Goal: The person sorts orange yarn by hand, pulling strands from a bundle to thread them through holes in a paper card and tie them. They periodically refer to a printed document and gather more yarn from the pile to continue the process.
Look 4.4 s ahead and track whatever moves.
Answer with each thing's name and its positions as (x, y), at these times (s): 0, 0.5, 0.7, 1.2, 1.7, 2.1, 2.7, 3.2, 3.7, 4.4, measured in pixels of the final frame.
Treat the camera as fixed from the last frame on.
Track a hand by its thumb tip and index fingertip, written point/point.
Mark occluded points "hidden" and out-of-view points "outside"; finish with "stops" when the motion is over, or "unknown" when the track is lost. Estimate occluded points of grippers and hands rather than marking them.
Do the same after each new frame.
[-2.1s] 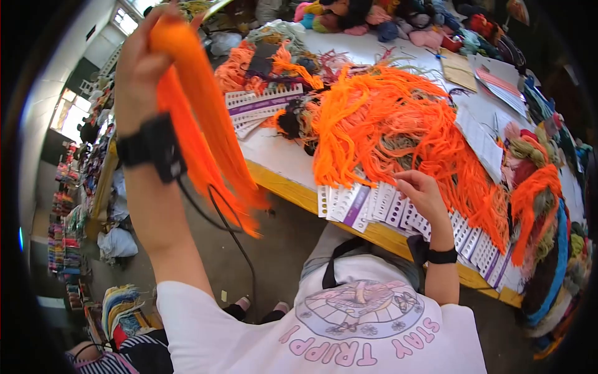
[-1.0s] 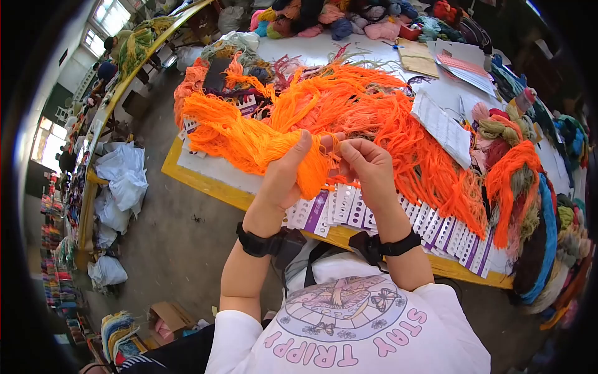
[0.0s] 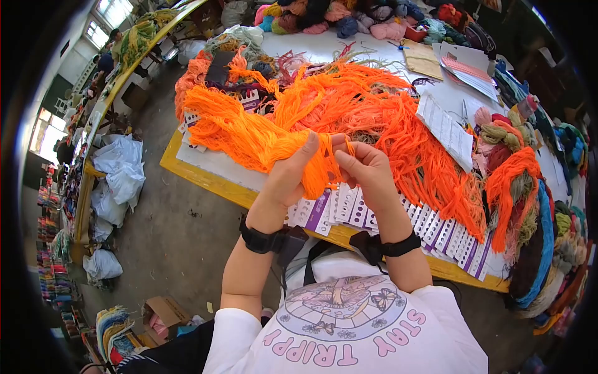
bright orange yarn bundle: (260, 140) (260, 141) (259, 141) (260, 140) (260, 139) (260, 137) (260, 136) (252, 137) (218, 131) (277, 156)
thin bunch of orange yarn strands: hidden hidden hidden hidden hidden hidden hidden (348, 132) (493, 198) (416, 195)
left hand: (311, 130)/(342, 139) (318, 139)/(329, 138) (330, 142)/(337, 140) (328, 137)/(342, 139) (322, 134)/(334, 138) (321, 131)/(341, 138) (330, 141)/(332, 137) (225, 123)/(241, 109) (153, 85)/(158, 94) (341, 182)/(341, 180)
right hand: (339, 156)/(334, 155) (347, 153)/(343, 158) (349, 150)/(341, 156) (346, 149)/(340, 151) (351, 147)/(345, 145) (338, 153)/(336, 150) (342, 147)/(339, 146) (404, 126)/(392, 131) (551, 214)/(550, 218) (351, 186)/(349, 182)

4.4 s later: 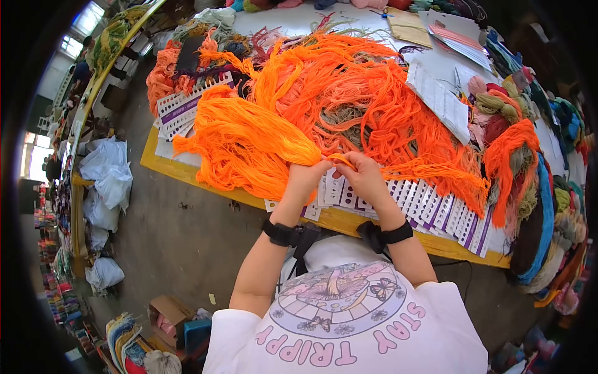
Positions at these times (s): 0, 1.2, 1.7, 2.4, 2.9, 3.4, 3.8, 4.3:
bright orange yarn bundle: (254, 140) (252, 140) (255, 140) (246, 139) (244, 132) (240, 133) stops
thin bunch of orange yarn strands: (411, 171) (413, 170) (410, 170) (401, 170) (392, 170) (442, 173) stops
left hand: (328, 162)/(327, 159) (322, 164)/(322, 165) (326, 166)/(324, 163) (303, 160)/(303, 159) (312, 123)/(334, 129) (306, 110)/(338, 111) (314, 108)/(328, 111) (321, 116)/(334, 115)
right hand: (338, 165)/(336, 160) (338, 165)/(339, 167) (337, 163)/(338, 165) (341, 163)/(337, 164) (342, 114)/(335, 125) (331, 130)/(333, 121) (337, 137)/(333, 131) (341, 134)/(336, 129)

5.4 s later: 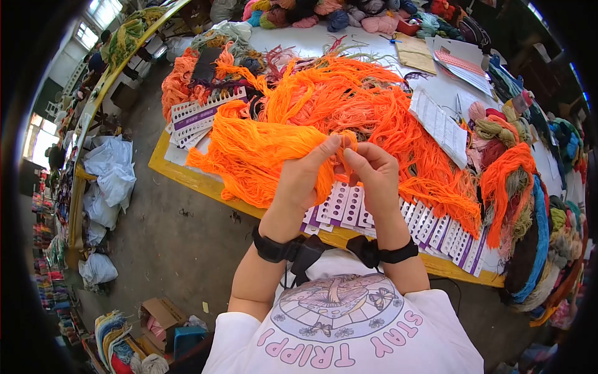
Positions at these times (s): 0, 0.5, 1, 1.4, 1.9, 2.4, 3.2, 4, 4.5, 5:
left hand: (332, 139)/(342, 139) (330, 137)/(347, 139) (331, 136)/(343, 135) (327, 135)/(340, 136) (329, 137)/(345, 137) (329, 135)/(340, 137) (334, 139)/(347, 139) (326, 136)/(346, 140) (314, 129)/(344, 137) (328, 138)/(346, 138)

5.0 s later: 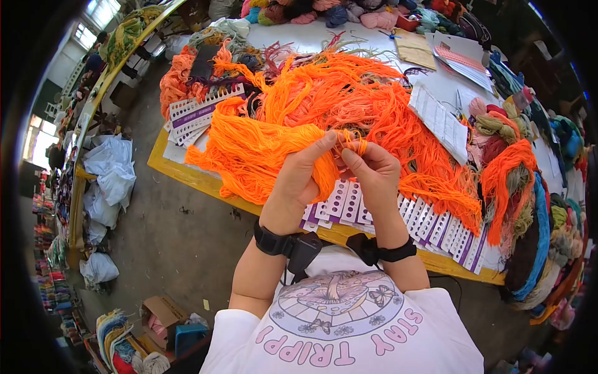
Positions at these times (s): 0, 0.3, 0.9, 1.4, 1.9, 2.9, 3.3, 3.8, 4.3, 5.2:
bright orange yarn bundle: (262, 148) (262, 147) (261, 146) (267, 147) (274, 152) (275, 151) (274, 151) (230, 165) (261, 169) (257, 169)
thin bunch of orange yarn strands: hidden hidden hidden hidden hidden (367, 149) (361, 152) (418, 158) (416, 192) (412, 193)
left hand: (325, 134)/(344, 134) (325, 135)/(344, 134) (318, 127)/(339, 132) (319, 129)/(336, 133) (343, 145)/(356, 148) (347, 144)/(358, 143) (330, 131)/(359, 140) (219, 137)/(236, 128) (337, 177)/(337, 176) (322, 180)/(322, 178)
right hand: (347, 152)/(345, 144) (347, 152)/(344, 144) (338, 156)/(338, 138) (345, 157)/(345, 146) (350, 174)/(350, 165) (369, 158)/(362, 153) (356, 163)/(353, 158) (436, 144)/(429, 145) (347, 174)/(337, 174) (340, 181)/(341, 179)

